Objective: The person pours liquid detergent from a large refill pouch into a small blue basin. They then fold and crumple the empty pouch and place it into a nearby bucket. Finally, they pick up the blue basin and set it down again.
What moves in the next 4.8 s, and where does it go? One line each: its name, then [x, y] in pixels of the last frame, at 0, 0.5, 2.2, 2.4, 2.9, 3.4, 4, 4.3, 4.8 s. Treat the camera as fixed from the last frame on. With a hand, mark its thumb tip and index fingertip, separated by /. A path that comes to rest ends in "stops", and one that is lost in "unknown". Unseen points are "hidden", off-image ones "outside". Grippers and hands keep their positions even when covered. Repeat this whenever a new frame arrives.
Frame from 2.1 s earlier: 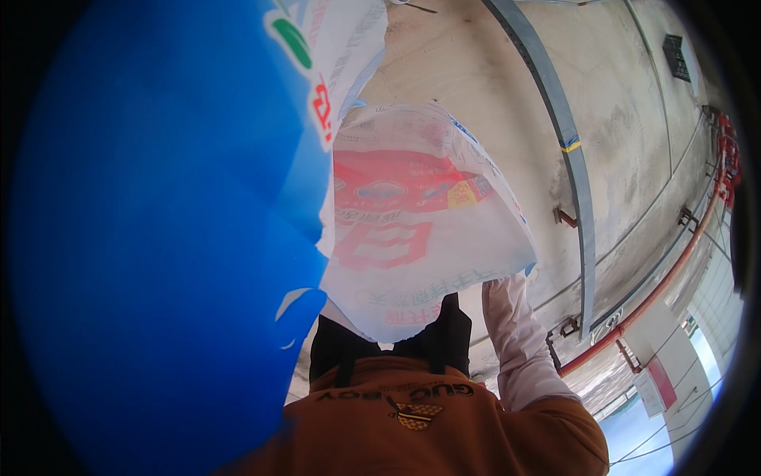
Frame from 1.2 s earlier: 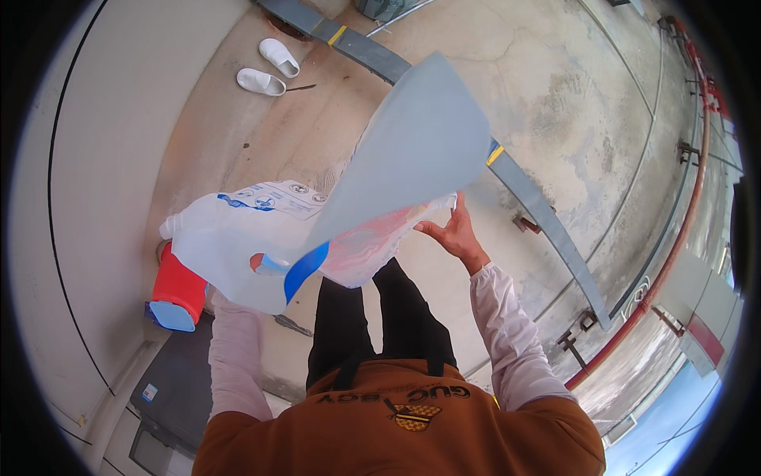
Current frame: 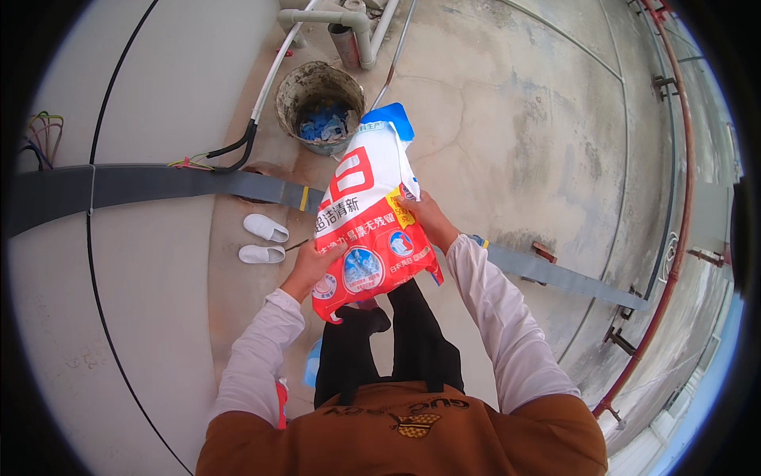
red and white detergent pouch: [366, 217] [308, 124] [312, 119] stops
left hand: [344, 248]/[340, 243] [288, 112]/[281, 116] [303, 148]/[305, 141] [316, 280]/[313, 274] [366, 381]/[370, 376] [346, 398]/[353, 393] [319, 386]/[329, 380] [326, 388]/[332, 381] [330, 385]/[335, 380]
right hand: [401, 197]/[411, 193] [409, 229]/[418, 219] [395, 259]/[393, 255] [411, 259]/[407, 253] [380, 298]/[377, 295] [344, 356]/[346, 347] [333, 351]/[336, 344] [340, 354]/[342, 347] [345, 350]/[346, 344]

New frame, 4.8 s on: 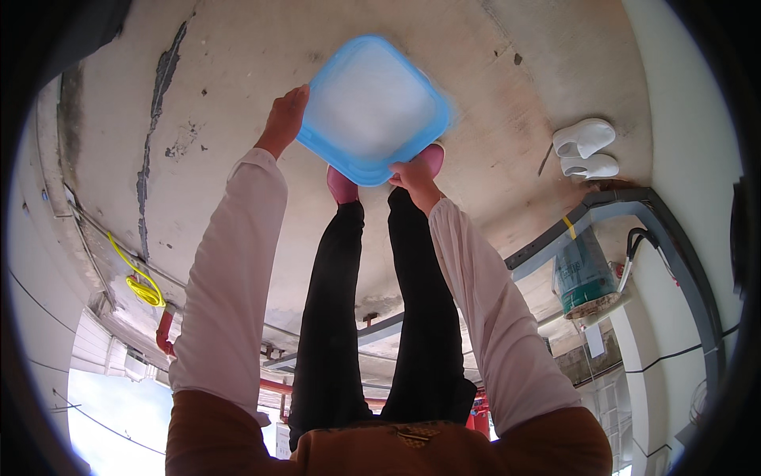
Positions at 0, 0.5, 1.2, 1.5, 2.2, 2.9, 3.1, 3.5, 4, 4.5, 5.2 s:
blue square plastic basin: [372, 111] [364, 94] stops
left hand: [306, 92]/[307, 93] [306, 155]/[286, 126] [341, 299]/[341, 280] [328, 296]/[327, 277] [415, 310]/[416, 295] [491, 324]/[491, 309] [462, 329]/[466, 314] [464, 311]/[466, 295] [555, 278]/[557, 267] [587, 221]/[587, 215] [605, 194]/[606, 188]
right hand: [391, 165]/[393, 159] [421, 205]/[430, 184] [440, 233]/[443, 217] [446, 257]/[449, 241] [544, 261]/[543, 251] [541, 289]/[539, 278] [534, 292]/[533, 281] [539, 282]/[539, 272] [541, 296]/[542, 288] [544, 300]/[546, 290] [559, 278]/[561, 270]

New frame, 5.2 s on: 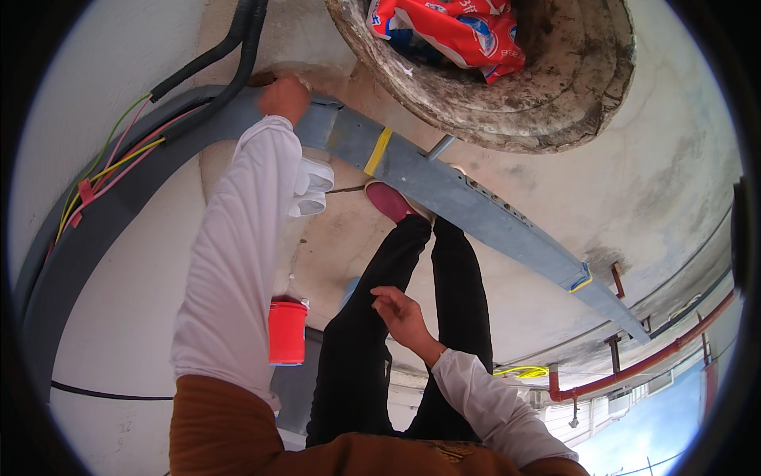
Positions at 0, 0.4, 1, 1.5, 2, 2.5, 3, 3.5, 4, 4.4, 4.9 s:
left hand: [295, 90]/[292, 90] [279, 77]/[277, 80] [269, 70]/[266, 67] [274, 83]/[261, 72] [277, 84]/[263, 71] [278, 84]/[262, 73] [315, 85]/[316, 82] [267, 401]/[267, 382] outside outside [298, 470]/[291, 465]

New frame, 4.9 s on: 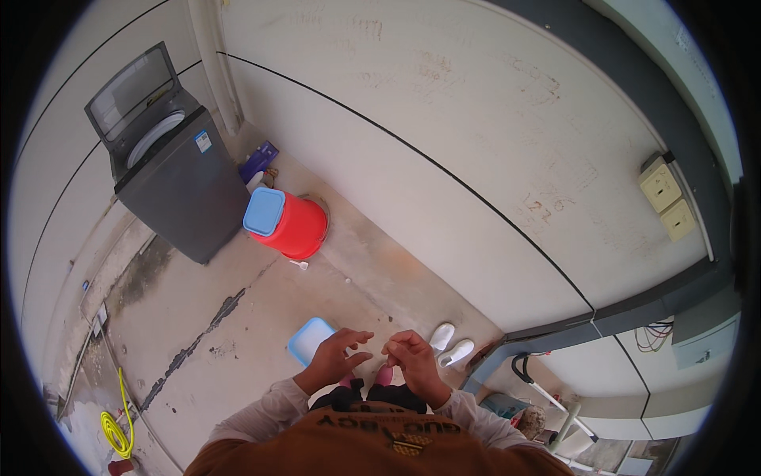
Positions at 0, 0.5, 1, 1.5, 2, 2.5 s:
left hand: [369, 354]/[371, 343] [386, 343]/[389, 336] [364, 332]/[370, 333] [368, 339]/[372, 335] [376, 337]/[383, 340] [414, 342]/[445, 336]
right hand: [394, 343]/[392, 342] [396, 338]/[393, 331] [441, 391]/[446, 391] [447, 395]/[449, 392] [489, 409]/[483, 403] [467, 355]/[464, 340]

